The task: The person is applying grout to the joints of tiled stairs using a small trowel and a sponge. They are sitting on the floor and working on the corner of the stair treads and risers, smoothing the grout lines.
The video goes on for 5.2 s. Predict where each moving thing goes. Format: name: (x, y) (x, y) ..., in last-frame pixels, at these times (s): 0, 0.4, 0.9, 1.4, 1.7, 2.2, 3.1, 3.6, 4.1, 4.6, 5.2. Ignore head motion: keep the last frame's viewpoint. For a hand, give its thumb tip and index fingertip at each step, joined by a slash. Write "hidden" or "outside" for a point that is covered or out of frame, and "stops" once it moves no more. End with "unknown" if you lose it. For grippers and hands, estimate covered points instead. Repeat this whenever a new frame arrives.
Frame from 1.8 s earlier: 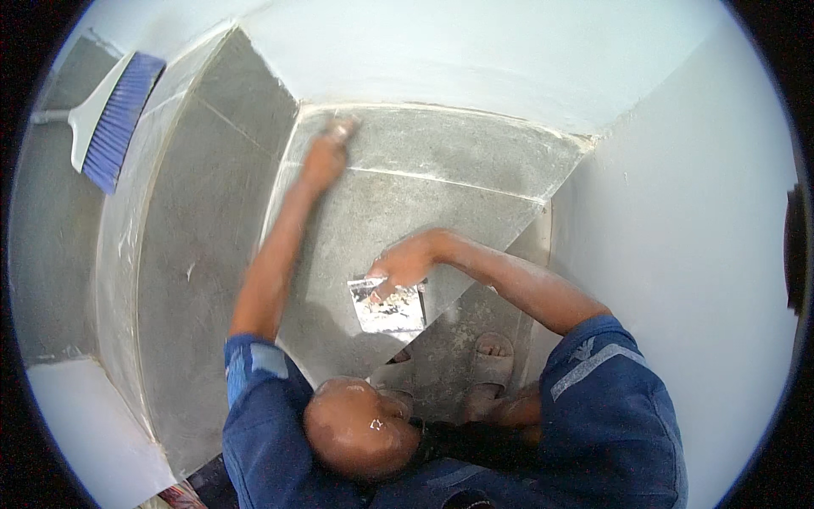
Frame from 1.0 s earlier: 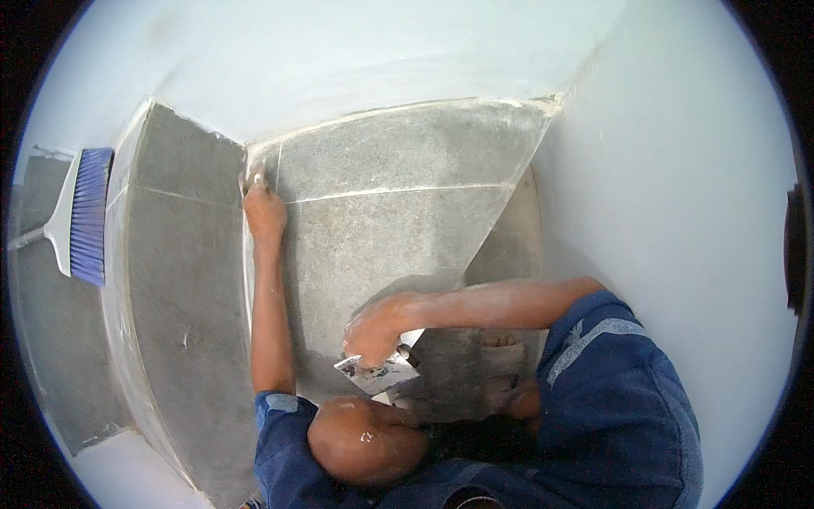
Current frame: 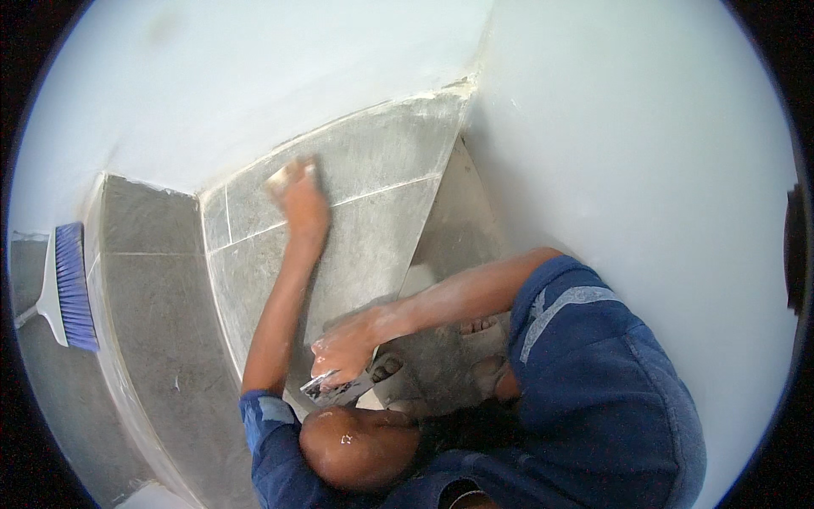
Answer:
square metal putty scraper: (337, 388) (340, 382) (334, 388) (339, 383) (349, 387) (333, 388) (328, 385) (262, 153) (275, 128) (290, 124) (252, 154)
pinkish sanding sponge: (285, 179) (469, 149) (474, 207) (383, 111) (483, 135) (331, 193) (288, 427) (269, 390) (267, 382) stops
left hand: (311, 184)/(313, 154) (455, 179)/(476, 140) (445, 220)/(480, 192) (415, 135)/(429, 104) (463, 139)/(488, 116) (341, 210)/(365, 187) (282, 441)/(276, 425) (284, 410)/(279, 390) (285, 400)/(283, 378) stops
right hand: (330, 389)/(334, 374) (335, 375)/(326, 365) (327, 385)/(328, 370) (326, 381)/(318, 371) (326, 387)/(311, 378) (329, 389)/(331, 374) (321, 387)/(331, 371) (271, 160)/(270, 148) (279, 128)/(284, 116) (297, 126)/(299, 116) (251, 153)/(255, 140)

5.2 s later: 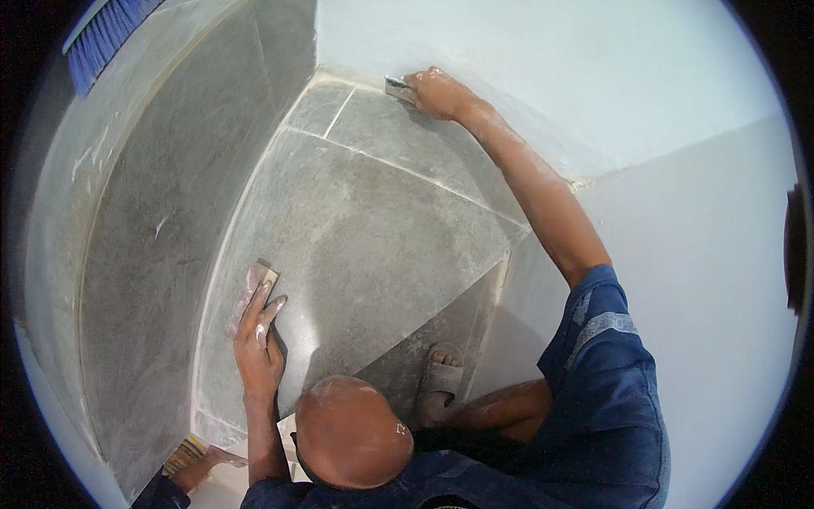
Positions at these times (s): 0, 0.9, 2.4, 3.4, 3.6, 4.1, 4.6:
square metal putty scraper: (402, 90) (366, 73) (383, 81) (498, 128) (518, 139) (552, 166) (564, 177)
right hand: (408, 90)/(411, 83) (372, 72)/(370, 64) (394, 79)/(393, 71) (511, 133)/(509, 127) (532, 142)/(531, 136) (570, 168)/(564, 165) (578, 182)/(573, 177)

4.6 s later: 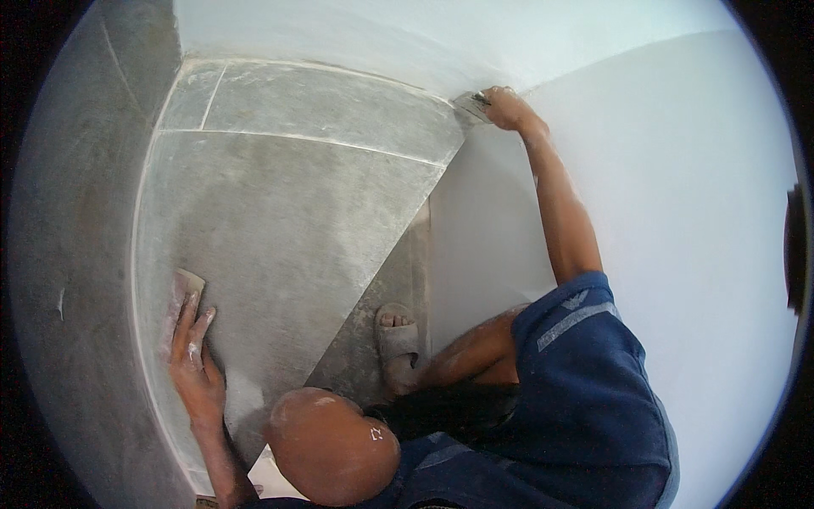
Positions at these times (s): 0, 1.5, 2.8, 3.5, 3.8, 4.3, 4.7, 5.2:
square metal putty scraper: (472, 106) (450, 104) (467, 86) (412, 105) (365, 114) (181, 76) (165, 89) (169, 79)
right hand: (488, 108)/(482, 105) (465, 115)/(460, 108) (481, 91)/(472, 87) (428, 98)/(422, 93) (372, 112)/(377, 103) (195, 61)/(191, 62) (184, 77)/(178, 78) (186, 79)/(181, 76)

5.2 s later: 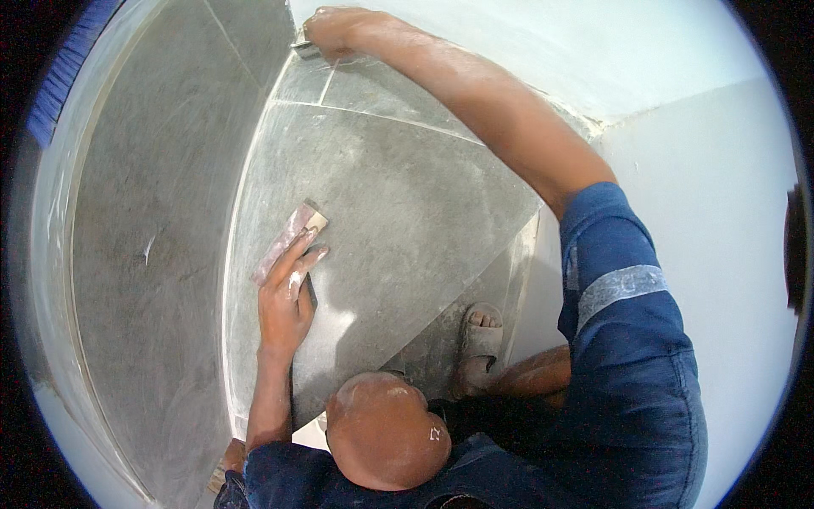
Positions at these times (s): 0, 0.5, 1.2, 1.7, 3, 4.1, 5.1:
square metal putty scraper: (305, 47) (404, 62) (402, 105) (378, 77) (430, 65) (440, 160) (475, 210)
pinkish sanding sponge: (290, 239) (290, 239) (293, 240) (290, 238) (296, 199) stops
left hand: (299, 273)/(321, 250) (298, 273)/(321, 250) (299, 274)/(322, 250) (295, 268)/(318, 247) (299, 232)/(320, 212) (298, 228)/(318, 208) (302, 225)/(321, 211)
right hand: (323, 50)/(316, 47) (408, 71)/(405, 61) (421, 113)/(412, 102) (392, 86)/(381, 71) (442, 73)/(437, 57) (441, 165)/(426, 139) (477, 243)/(474, 208)

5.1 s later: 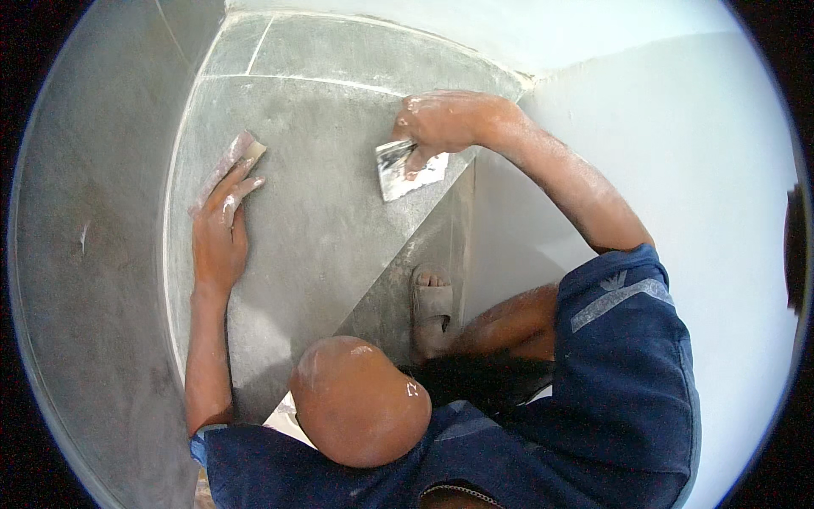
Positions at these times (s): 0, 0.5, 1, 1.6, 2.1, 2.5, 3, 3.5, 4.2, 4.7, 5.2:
square metal putty scraper: (411, 168) (444, 87) (499, 76) (508, 86) (471, 122) (466, 120) (403, 62) (375, 59) (387, 57) (360, 47) (328, 72)
right hand: (416, 200)/(410, 167) (453, 93)/(456, 81) (506, 82)/(501, 69) (511, 97)/(509, 84) (476, 116)/(467, 102) (477, 126)/(473, 114) (410, 64)/(402, 52) (376, 60)/(372, 45) (385, 63)/(384, 45) (362, 50)/(358, 35) (335, 73)/(326, 63)

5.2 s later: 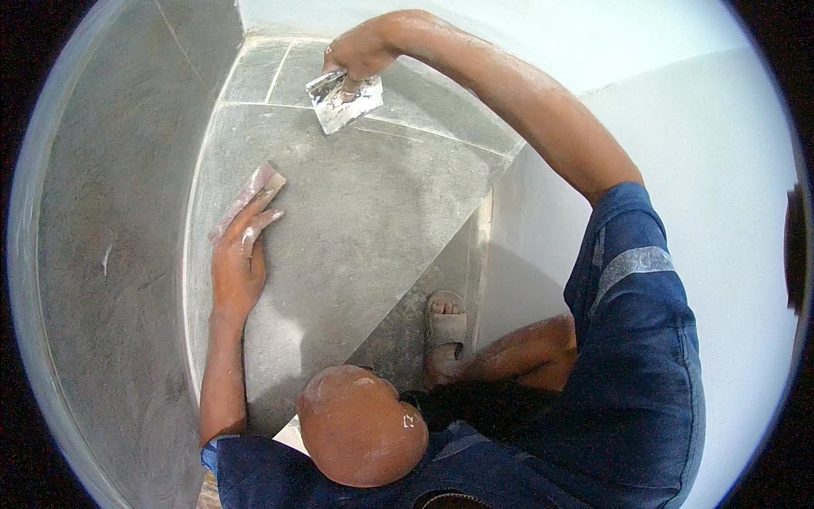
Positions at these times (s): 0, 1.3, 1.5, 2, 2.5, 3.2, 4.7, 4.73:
square metal putty scraper: (345, 99) (399, 209) (375, 133) (306, 74) (292, 128) (254, 239) (410, 94) (415, 90)
pinkish sanding sponge: (251, 199) (263, 199) (319, 241) (334, 240) (334, 237) (339, 251) (232, 433) (227, 445)
left hand: (255, 230)/(272, 211) (266, 231)/(280, 212) (319, 271)/(341, 258) (336, 277)/(357, 264) (335, 269)/(360, 259) (351, 279)/(372, 257) (253, 442)/(240, 426) (251, 449)/(236, 434)
right hand: (352, 100)/(343, 89) (396, 205)/(389, 185) (373, 137)/(373, 109) (292, 79)/(311, 73) (277, 119)/(295, 85) (239, 237)/(237, 203) (406, 86)/(405, 68) (408, 84)/(407, 66)

